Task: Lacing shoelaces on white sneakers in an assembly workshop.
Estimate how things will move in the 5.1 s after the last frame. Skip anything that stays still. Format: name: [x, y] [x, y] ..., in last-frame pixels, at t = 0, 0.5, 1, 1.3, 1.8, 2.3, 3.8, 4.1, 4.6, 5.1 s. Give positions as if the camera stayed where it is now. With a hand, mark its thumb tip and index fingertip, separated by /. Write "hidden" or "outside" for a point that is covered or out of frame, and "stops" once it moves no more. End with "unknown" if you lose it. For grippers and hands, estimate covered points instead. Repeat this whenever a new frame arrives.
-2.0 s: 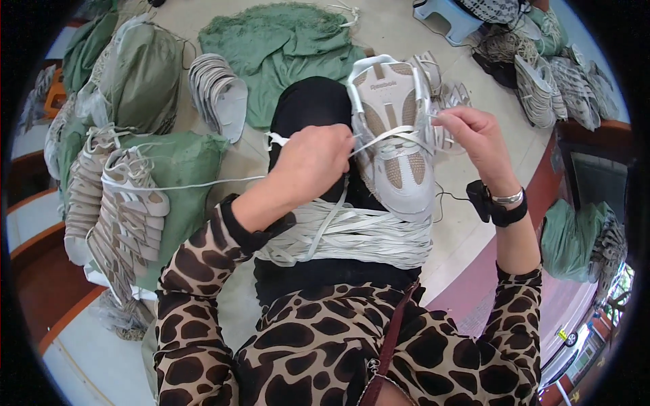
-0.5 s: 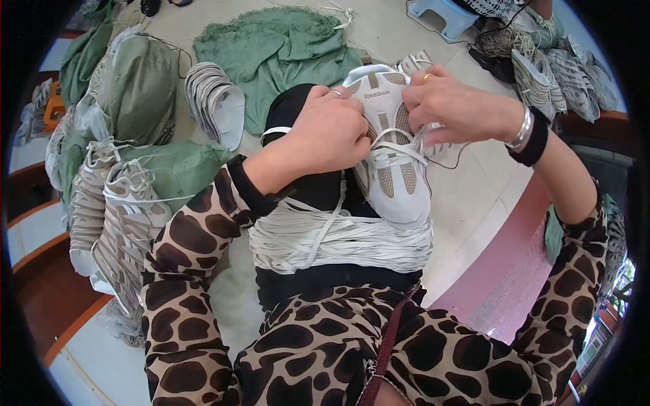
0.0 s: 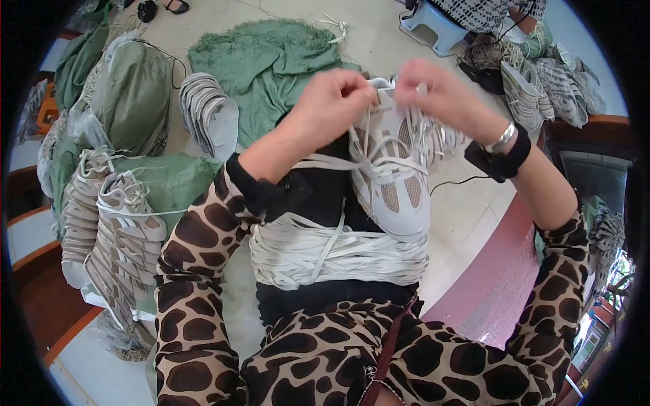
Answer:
white and beige sneaker upper: [391, 160] [391, 160] [391, 160] [391, 160] [398, 163] [404, 166] [394, 166] [400, 167] [392, 167] [389, 164]
white flat shoelace: [389, 160] [382, 159] [395, 163] [396, 163] [403, 163] [408, 164] [393, 167] [405, 166] [393, 169] [391, 165]
left hand: [368, 98]/[367, 104] outside/[399, 11] outside [376, 134]/[371, 122] [372, 159]/[361, 156] [373, 149]/[372, 148] [361, 169]/[353, 161] [382, 181]/[379, 173] [357, 169]/[352, 163] [360, 179]/[367, 163]
right hand: [401, 103]/[404, 103] outside outside/[368, 3] outside/[376, 5] outside/[382, 21] outside/[397, 14] [439, 26]/[416, 45] [429, 33]/[403, 44] [426, 33]/[400, 44] [412, 25]/[383, 34]

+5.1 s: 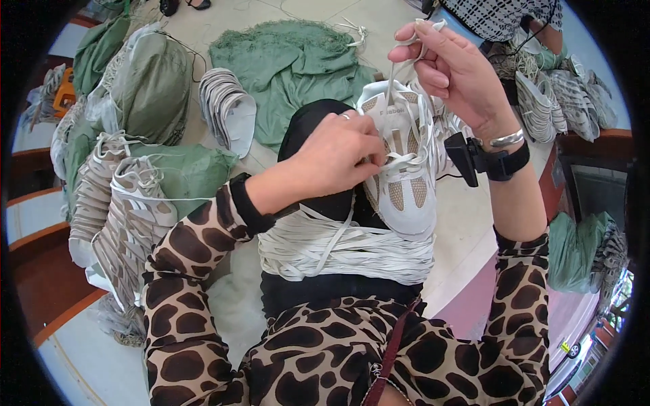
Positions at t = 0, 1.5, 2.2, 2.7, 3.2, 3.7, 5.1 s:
left hand: [372, 176]/[379, 160] [386, 167]/[381, 162] [380, 159]/[384, 145] [426, 153]/[420, 146] [397, 85]/[387, 82] [352, 73]/[344, 81] [109, 158]/[113, 152]
right hand: [426, 28]/[399, 36] [433, 23]/[403, 30] [438, 3]/[431, 11] outside/[405, 4] outside/[389, 5] [431, 65]/[421, 66] [573, 195]/[570, 185]

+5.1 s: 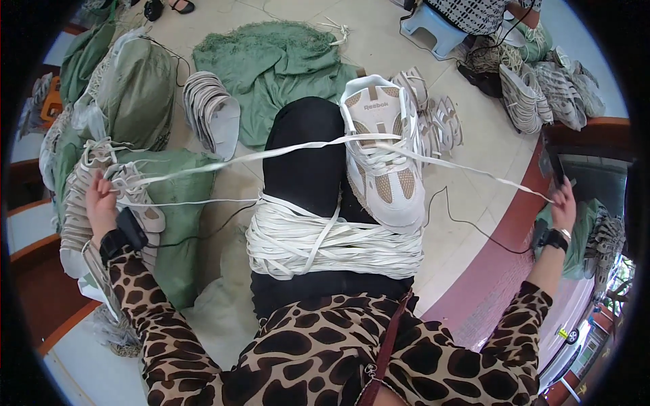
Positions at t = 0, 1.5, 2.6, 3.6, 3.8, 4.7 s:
white and beige sneaker upper: [385, 153] [379, 156] [381, 154] [368, 153] [368, 153] [390, 158]
white flat shoelace: [384, 150] [379, 152] [385, 152] [369, 156] [375, 154] [398, 150]
left hand: [95, 170]/[98, 164] [340, 153]/[334, 156] [351, 137]/[345, 136] outside outside [386, 146]/[389, 129]
right hand: [566, 182]/[564, 172] [411, 130]/[421, 130] [405, 128]/[409, 127] outside outside outside

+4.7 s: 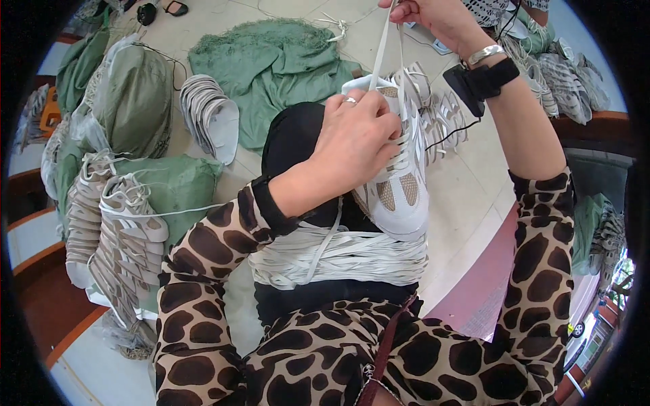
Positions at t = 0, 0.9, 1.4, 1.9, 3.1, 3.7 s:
white flat shoelace: [400, 154] [396, 156] [375, 69] [388, 151] [389, 150] [387, 157]
left hand: [389, 150]/[391, 134] [377, 152]/[376, 146] [404, 174]/[393, 160] [369, 132]/[370, 88] [401, 117]/[402, 119] [397, 79]/[387, 95]
right hand: outside outside outside/[384, 6] outside/[384, 1] outside [397, 54]/[389, 85]

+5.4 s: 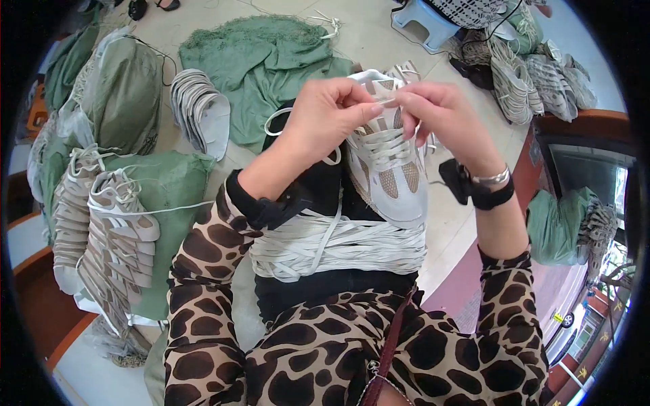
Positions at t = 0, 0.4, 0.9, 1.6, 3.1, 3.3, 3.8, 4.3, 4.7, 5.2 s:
white and beige sneaker upper: [387, 152] [378, 150] [375, 145] [378, 149] [373, 152] [373, 152] [384, 149] stops
white flat shoelace: [385, 145] [376, 148] [376, 139] [374, 139] [356, 144] [356, 145] [384, 142] stops
left hand: [378, 105]/[373, 107] [359, 128]/[353, 123] [359, 128]/[353, 126] [357, 128]/[351, 125] [383, 75]/[399, 83] [377, 78]/[381, 82] [279, 104]/[263, 116] [199, 127]/[193, 153] [287, 102]/[286, 99] [346, 119]/[363, 100]
right hand: [399, 100]/[393, 116] [394, 146]/[380, 138] [386, 151]/[387, 127] [397, 131]/[380, 125] [551, 194]/[550, 191] [532, 207]/[528, 207] [473, 124]/[466, 117] [429, 64]/[408, 54] [462, 121]/[464, 112] [398, 118]/[397, 124]

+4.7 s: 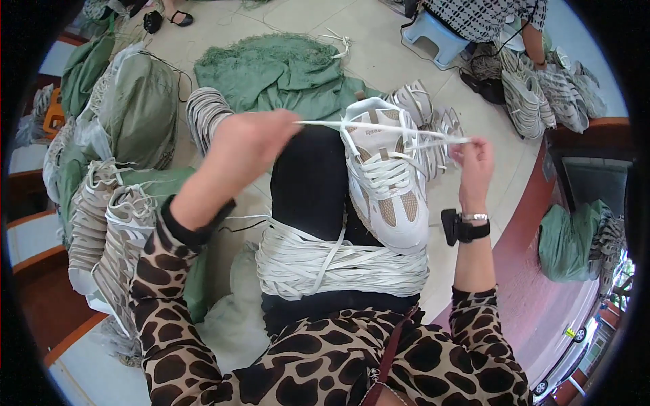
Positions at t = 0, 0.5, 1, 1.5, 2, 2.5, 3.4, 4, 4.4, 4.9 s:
left hand: [292, 133]/[291, 129] [348, 150]/[364, 131] [371, 157]/[368, 149] [368, 154]/[363, 149] [372, 155]/[366, 149] [368, 152]/[362, 141] [133, 220]/[132, 220] [363, 161]/[347, 152] [363, 157]/[345, 157] [331, 180]/[322, 188]
right hand: [469, 143]/[471, 134] [398, 150]/[397, 155] [392, 146]/[392, 151] [399, 146]/[404, 140] [393, 151]/[397, 144] [428, 176]/[433, 167] [451, 200]/[449, 188] [421, 152]/[418, 148] [415, 158]/[420, 153] [423, 155]/[425, 142]

